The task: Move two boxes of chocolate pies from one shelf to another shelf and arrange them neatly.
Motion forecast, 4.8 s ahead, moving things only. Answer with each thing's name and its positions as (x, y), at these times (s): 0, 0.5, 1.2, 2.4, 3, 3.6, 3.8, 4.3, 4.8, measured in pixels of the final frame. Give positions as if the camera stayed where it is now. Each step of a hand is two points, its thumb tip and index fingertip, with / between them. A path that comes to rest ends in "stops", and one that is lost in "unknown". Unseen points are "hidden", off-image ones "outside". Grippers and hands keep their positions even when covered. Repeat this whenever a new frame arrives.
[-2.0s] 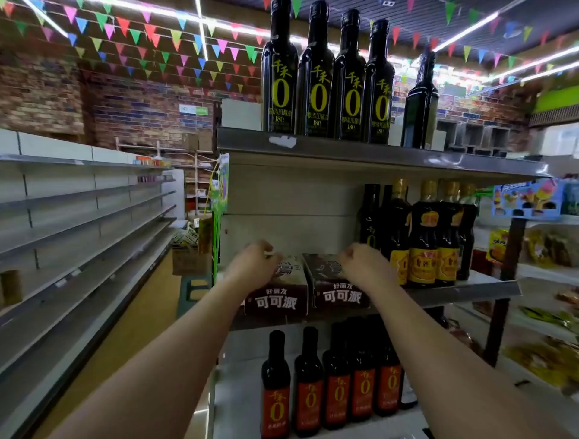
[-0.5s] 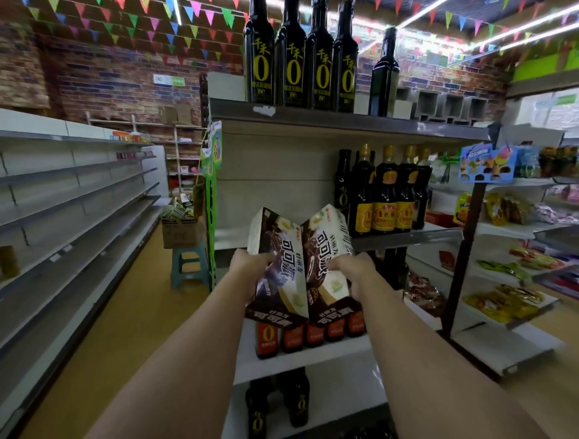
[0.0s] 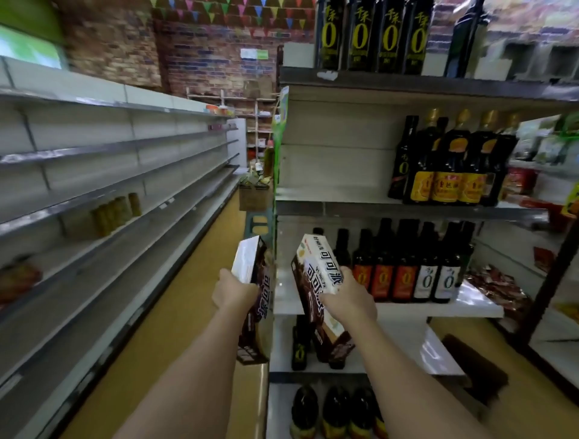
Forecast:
brown and white chocolate pie box: (253, 299) (181, 336) (135, 290) (180, 216) (182, 204) (195, 185) (195, 182) (182, 172) (166, 163)
brown and white chocolate pie box: (321, 294) (236, 326) (182, 282) (205, 212) (201, 198) (212, 181) (211, 179) (197, 170) (176, 161)
left hand: (254, 287)/(234, 281) (177, 327)/(165, 325) (136, 288)/(127, 286) (180, 215)/(174, 214) (181, 203)/(175, 202) (195, 184)/(189, 184) (194, 181)/(189, 181) (181, 171)/(177, 171) (164, 161)/(160, 164)
right hand: (321, 293)/(337, 270) (239, 318)/(247, 294) (186, 276)/(196, 263) (205, 210)/(212, 203) (201, 196)/(207, 192) (211, 179)/(215, 174) (211, 176)/(213, 172) (198, 167)/(198, 163) (176, 159)/(180, 158)

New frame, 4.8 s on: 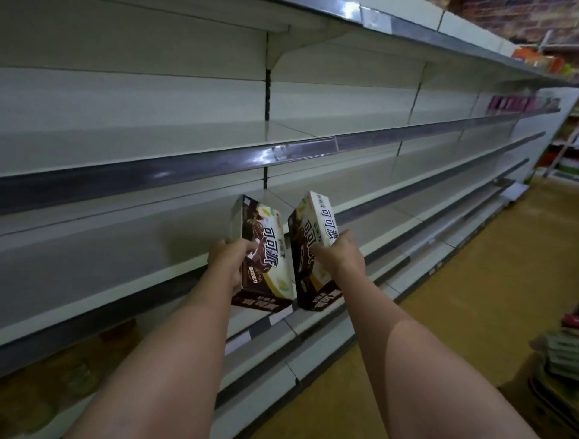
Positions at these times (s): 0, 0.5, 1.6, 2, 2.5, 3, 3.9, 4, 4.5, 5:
brown and white chocolate pie box: (263, 253) (252, 228) (242, 221) (247, 217) (271, 220) stops
brown and white chocolate pie box: (315, 250) (299, 213) (307, 204) stops
left hand: (260, 248)/(249, 247) (245, 223)/(250, 229) (247, 220)/(235, 229) (259, 221)/(266, 234) (396, 267)/(392, 284) outside outside outside outside outside
right hand: (314, 246)/(334, 241) (306, 205)/(318, 207) (314, 211)/(318, 214) (345, 228)/(349, 240) (460, 296)/(460, 308) outside outside outside outside outside

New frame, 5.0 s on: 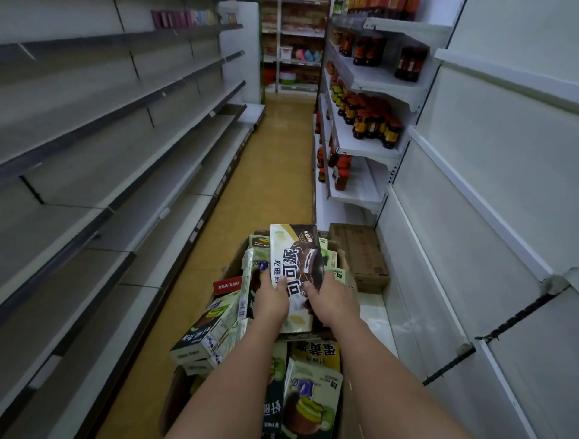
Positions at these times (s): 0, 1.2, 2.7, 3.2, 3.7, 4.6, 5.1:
brown and white chocolate pie box: (297, 274) outside hidden hidden hidden hidden hidden
left hand: (281, 274)/(268, 267) outside unknown
right hand: (307, 280)/(322, 277) outside unknown

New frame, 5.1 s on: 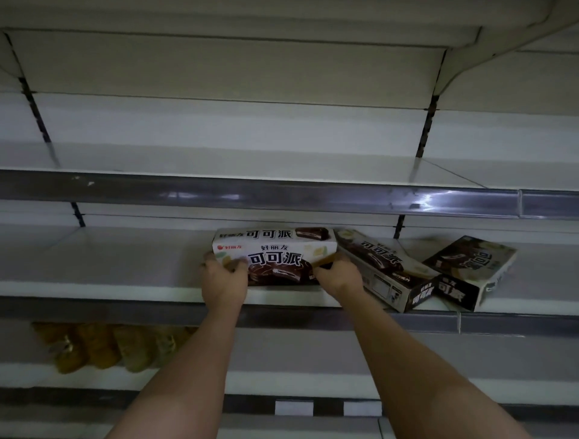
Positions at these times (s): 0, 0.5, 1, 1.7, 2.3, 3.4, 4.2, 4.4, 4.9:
brown and white chocolate pie box: (385, 269) (385, 269) (385, 269) (369, 265) (370, 266) (275, 241) (269, 236) (270, 236) (273, 232)
brown and white chocolate pie box: (274, 257) (262, 231) (266, 226) (273, 217) stops
left hand: (243, 257)/(223, 255) (238, 230)/(222, 225) (248, 229)/(234, 218) (333, 242)/(319, 228) (351, 245)/(327, 231) (238, 245)/(229, 229) (236, 236)/(221, 231) (249, 237)/(239, 237) (394, 267)/(383, 258)
right hand: (314, 267)/(323, 263) (294, 242)/(305, 240) (287, 236)/(298, 228) (393, 252)/(413, 240) (420, 272)/(449, 276) (317, 236)/(328, 235) (296, 237)/(313, 233) (326, 240)/(342, 231) (472, 276)/(486, 277)

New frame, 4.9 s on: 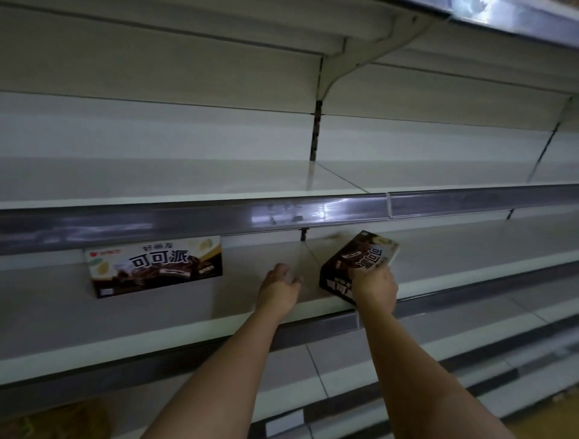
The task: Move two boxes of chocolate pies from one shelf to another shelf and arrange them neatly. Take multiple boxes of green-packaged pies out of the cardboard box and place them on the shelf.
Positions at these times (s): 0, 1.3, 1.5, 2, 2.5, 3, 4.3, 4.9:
brown and white chocolate pie box: (359, 265) (311, 267) (315, 271) (222, 293) (158, 278) (157, 272) (151, 281) (151, 281)
left hand: (297, 275)/(288, 266) (322, 283)/(324, 290) (297, 284)/(276, 283) (181, 294)/(160, 284) (116, 284)/(91, 274) (121, 274)/(97, 267) (277, 398)/(279, 386) outside
right hand: (364, 272)/(376, 271) (343, 271)/(361, 280) (358, 274)/(371, 272) (280, 285)/(283, 264) (207, 257)/(210, 257) (202, 255)/(208, 259) (384, 412)/(387, 389) outside

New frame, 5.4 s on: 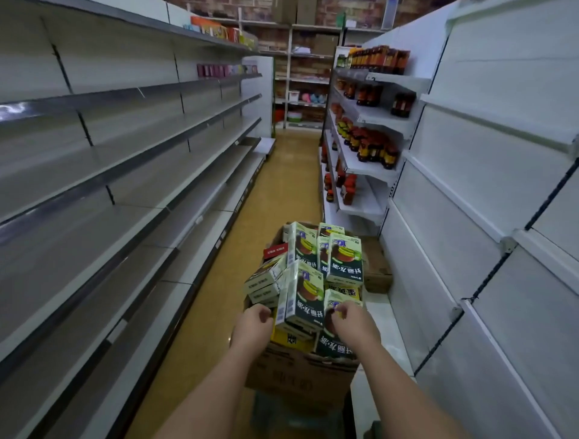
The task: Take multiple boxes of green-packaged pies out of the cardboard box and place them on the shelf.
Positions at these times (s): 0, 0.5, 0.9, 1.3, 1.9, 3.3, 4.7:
green matcha pie box: (302, 297) (308, 295) (307, 296) (311, 288) (266, 262) outside outside
left hand: (270, 316)/(270, 309) (293, 292)/(284, 286) (306, 288)/(288, 281) (308, 291)/(293, 274) (270, 269)/(255, 265) outside outside
right hand: (335, 310)/(334, 308) (328, 297)/(330, 290) (314, 300)/(319, 292) (312, 302)/(314, 295) (274, 281)/(278, 249) outside outside

